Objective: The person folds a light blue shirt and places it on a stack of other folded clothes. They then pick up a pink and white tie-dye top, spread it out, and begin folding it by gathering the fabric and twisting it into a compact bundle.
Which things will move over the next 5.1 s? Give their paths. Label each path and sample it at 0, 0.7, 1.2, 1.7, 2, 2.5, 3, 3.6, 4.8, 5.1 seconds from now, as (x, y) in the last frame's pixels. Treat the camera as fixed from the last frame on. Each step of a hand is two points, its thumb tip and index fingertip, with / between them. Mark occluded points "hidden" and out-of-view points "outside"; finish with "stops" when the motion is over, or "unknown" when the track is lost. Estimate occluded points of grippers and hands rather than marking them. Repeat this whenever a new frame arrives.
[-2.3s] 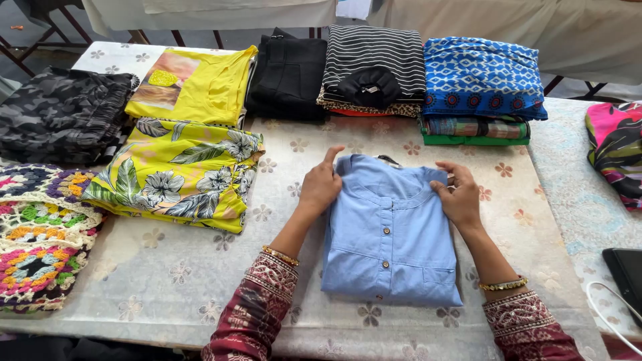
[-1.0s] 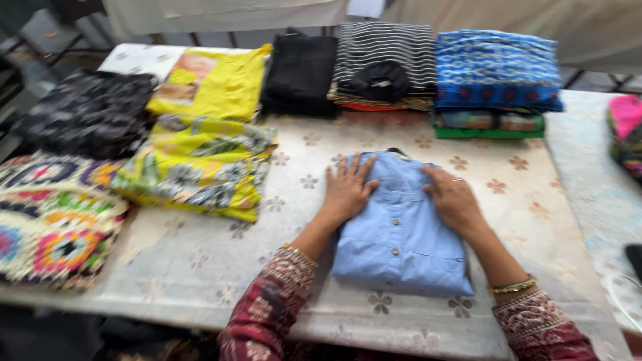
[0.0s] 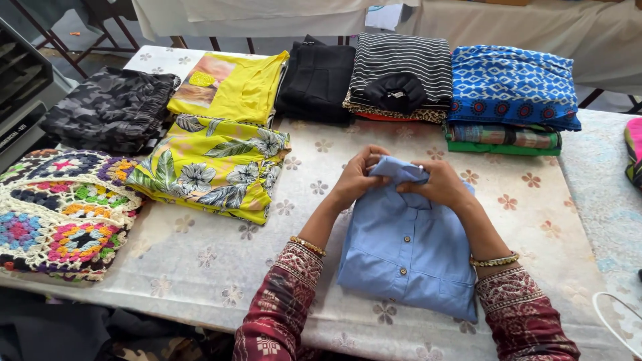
light blue buttoned shirt: (407, 239) (413, 206) (395, 212) (399, 208) (402, 210) (395, 207) (396, 211) (397, 204) (401, 208) (401, 213)
left hand: (391, 181)/(388, 157) (356, 167)/(350, 142) (388, 180)/(389, 164) (357, 162)/(351, 158) (364, 165)/(369, 156) (446, 243)/(448, 203) (439, 218)/(442, 195) (422, 154)/(416, 153) (414, 166)/(402, 159) (380, 156)/(371, 157)
right hand: (399, 190)/(403, 168) (449, 181)/(462, 167) (443, 167)/(456, 155) (455, 155)/(455, 147) (441, 189)/(442, 168) (458, 244)/(451, 238) (452, 175)/(450, 157) (447, 167)/(453, 148) (461, 152)/(448, 154) (447, 167)/(449, 158)

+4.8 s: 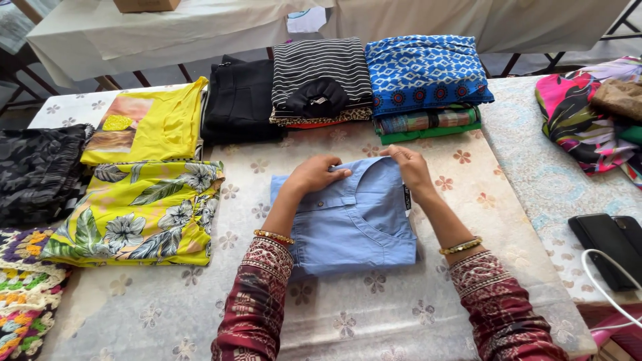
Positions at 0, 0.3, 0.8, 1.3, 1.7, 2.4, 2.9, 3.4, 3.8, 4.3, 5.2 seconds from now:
light blue buttoned shirt: (346, 215) (348, 219) (344, 221) (342, 220) (339, 220) (337, 223) (337, 220) (288, 225) (51, 210) (40, 210) (133, 192)
left hand: (348, 171)/(339, 166) (315, 167)/(309, 169) (398, 276)/(418, 228) (395, 238)/(408, 214) (413, 264)/(415, 222) (408, 262)/(415, 235) (323, 233)/(323, 230) (275, 230)/(274, 195) (75, 213)/(64, 165) (65, 190)/(57, 169) (143, 183)/(131, 165)
right hand: (390, 148)/(380, 152) (382, 165)/(382, 156) (381, 167)/(380, 158) (382, 164)/(382, 155) (376, 168)/(377, 154) (380, 174)/(380, 156) (385, 196)/(375, 175) (365, 215)/(349, 175) (191, 199)/(192, 150) (139, 186)/(125, 147) (238, 217)/(225, 182)

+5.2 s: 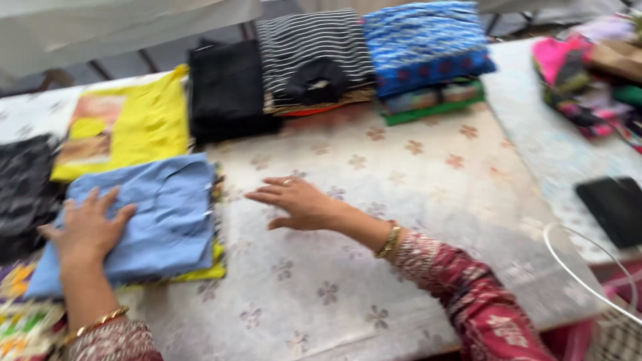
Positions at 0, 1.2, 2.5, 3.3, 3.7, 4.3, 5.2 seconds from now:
light blue buttoned shirt: (135, 223) (145, 253) stops
pink and white tie-dye top: hidden outside (432, 152) (413, 162) (416, 174) (404, 161) (393, 178)
left hand: (135, 209)/(113, 189) (418, 184)/(413, 156) (292, 128)/(292, 127) (272, 126)/(280, 122) (128, 155)/(133, 122) (313, 194)/(300, 154) (275, 263)/(290, 242)
right hand: (267, 230)/(245, 194) outside (455, 137)/(471, 100) (514, 100)/(519, 102) outside (466, 192)/(457, 168) (503, 201)/(500, 192)

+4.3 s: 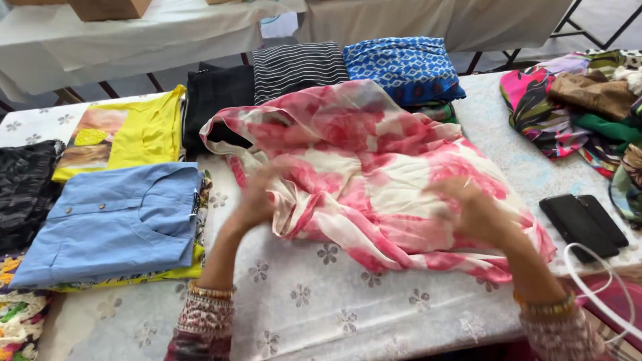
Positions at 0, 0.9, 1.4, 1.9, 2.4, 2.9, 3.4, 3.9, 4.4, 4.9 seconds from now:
pink and white tie-dye top: (376, 180) (363, 195) (353, 195) (365, 194) (364, 191) (365, 188) (362, 190) (360, 190) (359, 198) (359, 199)
left hand: (292, 204)/(283, 167) (244, 262)/(260, 244) (237, 235)/(240, 232) (286, 255)/(295, 236) (279, 219)/(268, 215) (285, 234)/(278, 229) (258, 223)/(251, 226) (272, 282)/(292, 226) (254, 259)/(257, 249) (287, 278)/(301, 257)
right hand: (433, 215)/(425, 192) (471, 228)/(468, 219) (513, 204)/(507, 198) (421, 251)/(409, 229) (403, 209)/(400, 197) (391, 226)/(398, 215) (387, 252)/(376, 244) (379, 260)/(377, 250) (376, 271)/(369, 253) (389, 255)/(372, 243)

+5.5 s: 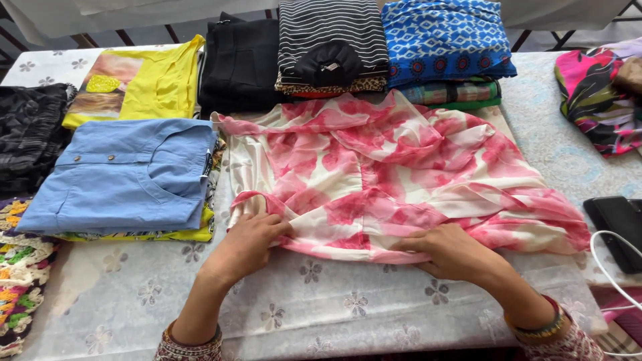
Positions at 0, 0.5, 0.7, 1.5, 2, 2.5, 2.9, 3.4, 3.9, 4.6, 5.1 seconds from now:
pink and white tie-dye top: (386, 180) (391, 202) (392, 201) (398, 208) (398, 208) (394, 204) (389, 206) (395, 197) (392, 207) (385, 207) (387, 209)
left hand: (270, 244)/(291, 235) (330, 235)/(342, 211) (376, 166)/(384, 146) (324, 211)/(329, 184) (321, 170)/(328, 160) (302, 176)/(293, 135) (371, 182)/(397, 200) (346, 161)/(343, 129) (338, 229)/(341, 199) (329, 217)/(331, 189) (379, 266)/(383, 252)
right hand: (421, 264)/(394, 244) (410, 237)/(403, 213) (408, 218)/(408, 209) (413, 232)/(397, 224) (426, 185)/(424, 158) (499, 122)/(499, 115) (432, 227)/(424, 220) (433, 234)/(427, 203) (433, 216)/(432, 210) (413, 245)/(396, 237) (385, 242)/(369, 234)

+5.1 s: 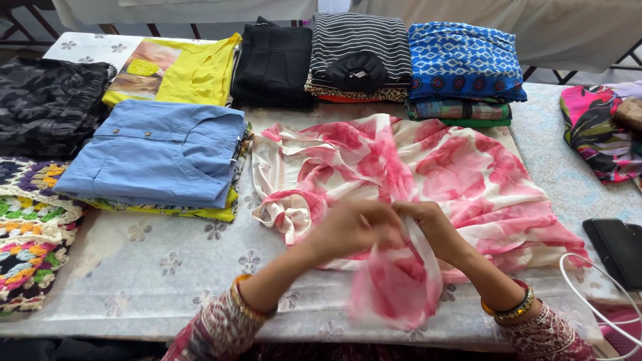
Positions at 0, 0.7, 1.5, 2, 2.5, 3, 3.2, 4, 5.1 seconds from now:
pink and white tie-dye top: (403, 196) (402, 201) (409, 202) (399, 201) (408, 205) stops
left hand: (395, 242)/(399, 232) (378, 175)/(384, 167) (395, 230)/(396, 218) (374, 192)/(403, 214) (377, 191)/(398, 209) (306, 199)/(307, 193) (285, 197)/(289, 197) (364, 204)/(372, 171) (369, 204)/(366, 154)
right hand: (397, 229)/(382, 220) (401, 245)/(388, 211) (347, 189)/(315, 174) (382, 207)/(374, 203) (410, 177)/(393, 171) (432, 190)/(426, 179) (443, 194)/(437, 185) (388, 178)/(381, 158) (373, 197)/(371, 184)

